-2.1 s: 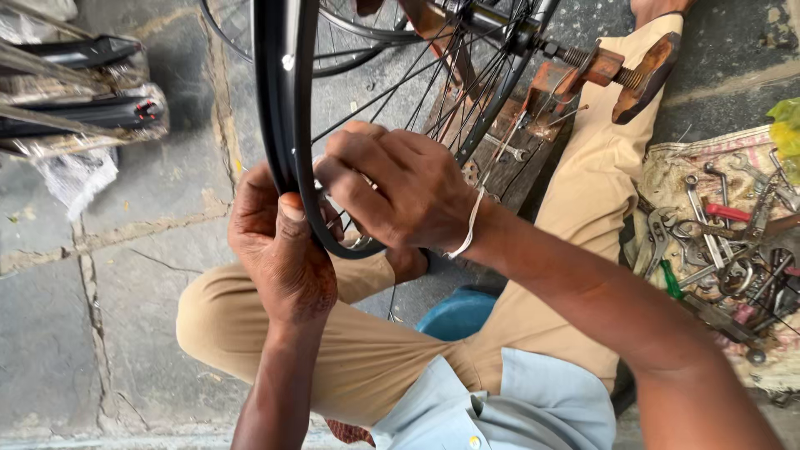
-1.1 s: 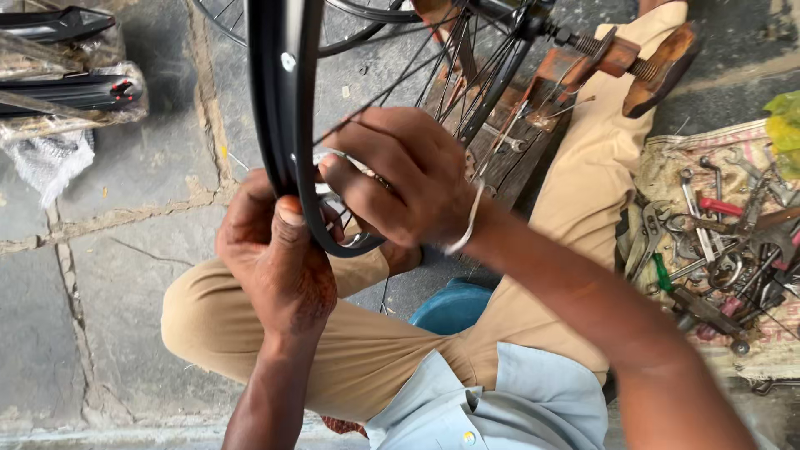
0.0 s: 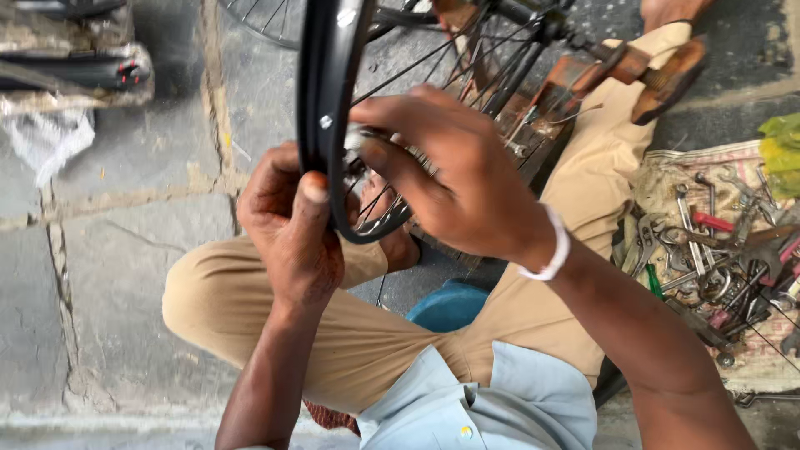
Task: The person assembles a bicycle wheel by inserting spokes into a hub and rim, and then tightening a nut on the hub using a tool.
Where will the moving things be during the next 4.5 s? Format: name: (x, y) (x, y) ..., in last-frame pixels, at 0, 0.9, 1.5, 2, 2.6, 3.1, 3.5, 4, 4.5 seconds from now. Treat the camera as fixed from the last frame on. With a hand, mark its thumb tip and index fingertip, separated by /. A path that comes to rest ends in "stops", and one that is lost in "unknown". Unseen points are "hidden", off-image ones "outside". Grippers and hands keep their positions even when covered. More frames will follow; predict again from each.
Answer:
black spoked bicycle wheel: (419, 69) (426, 77) (421, 72) (434, 77) (420, 75) (420, 66) (422, 68) (417, 66) (414, 78)
round silver spoke wrench: (365, 145) (361, 166) (355, 174) (373, 178) (367, 182) (359, 171) (359, 177) (361, 168) (362, 179)
left hand: (316, 187)/(327, 176) (315, 191)/(336, 167) (309, 194)/(331, 173) (328, 190)/(339, 190) (325, 188)/(332, 173) (322, 200)/(329, 168) (321, 197)/(330, 187) (313, 196)/(330, 169) (319, 182)/(326, 170)
right hand: (365, 164)/(356, 132) (359, 181)/(383, 175) (363, 176)/(369, 171) (363, 196)/(361, 161) (371, 194)/(361, 157) (365, 209)/(358, 148) (350, 221)/(339, 163) (340, 202)/(355, 172) (385, 192)/(364, 156)

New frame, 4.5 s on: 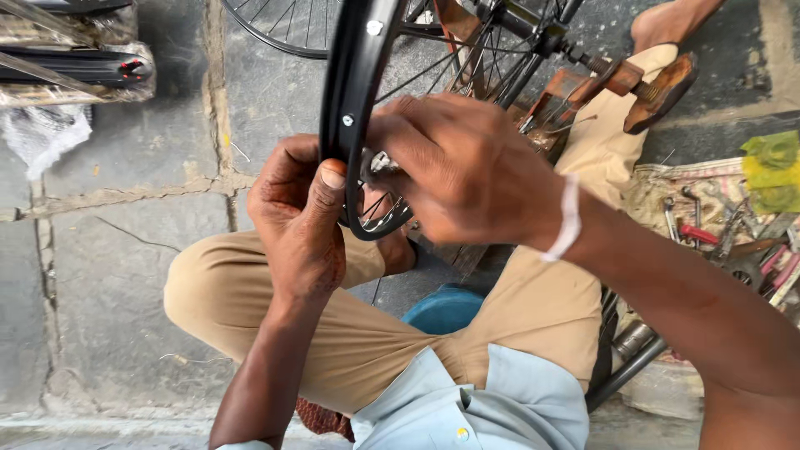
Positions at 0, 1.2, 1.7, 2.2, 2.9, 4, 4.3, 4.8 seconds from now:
black spoked bicycle wheel: (435, 69) (441, 62) (456, 61) (480, 52) (437, 5) (461, 31) (450, 34) (454, 47)
round silver spoke wrench: (378, 165) (366, 151) (379, 168) (420, 218) hidden (369, 115) (360, 115) (368, 135)
left hand: (338, 164)/(342, 155) (321, 178)/(326, 170) (333, 182)/(338, 159) (344, 217)/(351, 203) (324, 193)/(337, 183) (329, 116)/(348, 112) (317, 120)/(331, 139) (321, 139)/(336, 133)
right hand: (398, 180)/(382, 142) (372, 200)/(348, 136) (361, 191)/(381, 164) (416, 230)/(426, 213) (358, 203)/(333, 162) (376, 146)/(377, 111) (349, 154)/(344, 115) (377, 164)/(381, 111)

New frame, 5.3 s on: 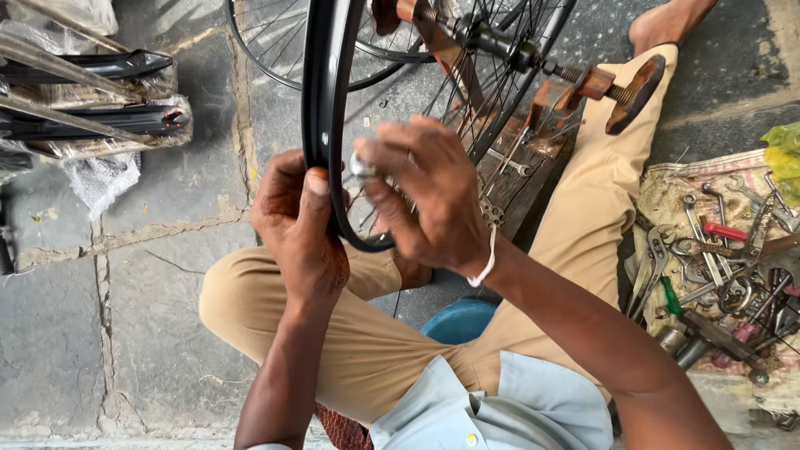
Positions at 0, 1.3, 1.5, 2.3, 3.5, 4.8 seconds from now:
black spoked bicycle wheel: (425, 85) (435, 102) (428, 90) (429, 90) (426, 93) (419, 88)
round silver spoke wrench: (364, 165) (363, 162) (349, 168) (354, 162) (361, 171) (345, 179)
left hand: (316, 176)/(321, 167) (323, 184)/(339, 157) (318, 185)/(333, 165) (321, 179)/(326, 167) (323, 183)/(335, 169) (309, 194)/(321, 183)
right hand: (383, 172)/(385, 144) (364, 185)/(379, 168) (349, 172)/(353, 152) (346, 174)/(347, 153) (368, 184)/(358, 166) (348, 197)/(343, 152)

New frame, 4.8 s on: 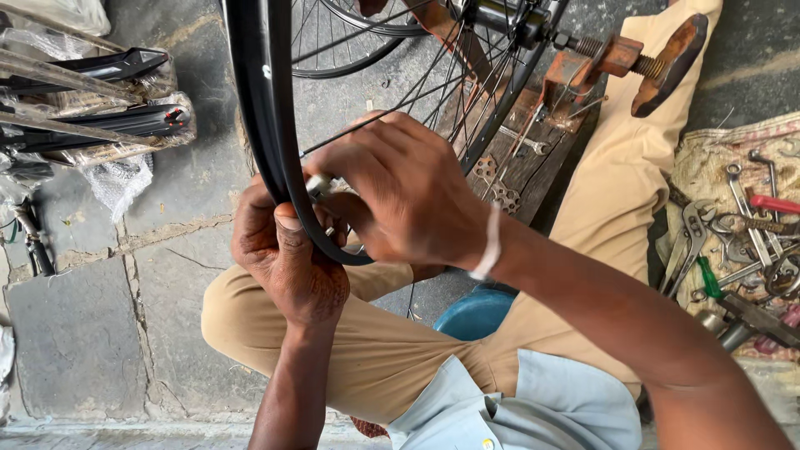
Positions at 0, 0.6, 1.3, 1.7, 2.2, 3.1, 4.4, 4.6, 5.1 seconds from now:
black spoked bicycle wheel: (394, 77) (379, 86) (377, 93) (394, 90) (400, 116) (381, 120) (384, 78) (385, 83) (399, 88)
round silver spoke wrench: (321, 189) (325, 206) (323, 200) (337, 191) (465, 225) (411, 221) (331, 152) (314, 188) (337, 190)
left hand: (279, 214)/(297, 195) (287, 219)/(310, 196) (289, 215)/(311, 204) (292, 216)/(311, 200) (328, 258)/(336, 237) (284, 254)/(312, 246) (277, 212)/(291, 208) (279, 220)/(290, 200) (299, 216)/(317, 196)
right hand: (328, 207)/(314, 160) (366, 204)/(327, 176) (349, 224)/(316, 187) (330, 221)/(335, 196) (458, 242)/(469, 226) (414, 234)/(432, 203) (349, 179)/(335, 127) (348, 228)/(300, 168) (334, 206)/(343, 186)

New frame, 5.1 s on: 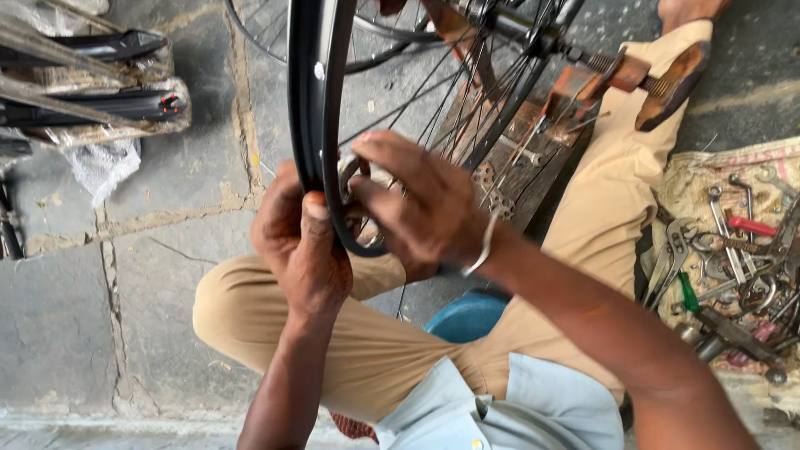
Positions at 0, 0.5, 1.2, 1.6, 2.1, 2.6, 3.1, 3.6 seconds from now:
black spoked bicycle wheel: (419, 81) (419, 78) (408, 85) (413, 83) (410, 83) (381, 104) (389, 108) (410, 110)
round silver spoke wrench: (354, 176) (345, 172) (386, 189) (349, 193) (324, 187) (413, 192) (341, 192) (356, 199)
left hand: (315, 199)/(330, 182) (313, 201)/(336, 173) (315, 213)/(318, 202) (313, 213)/(327, 194) (287, 206)/(308, 188) (289, 210)/(302, 204) (300, 232)/(313, 202) (316, 222)/(335, 200)
right hand: (349, 192)/(361, 172) (353, 184)/(364, 175) (380, 208)/(396, 183) (356, 219)/(329, 173) (328, 210)/(332, 199) (397, 213)/(415, 183) (371, 235)/(344, 174) (359, 222)/(366, 201)

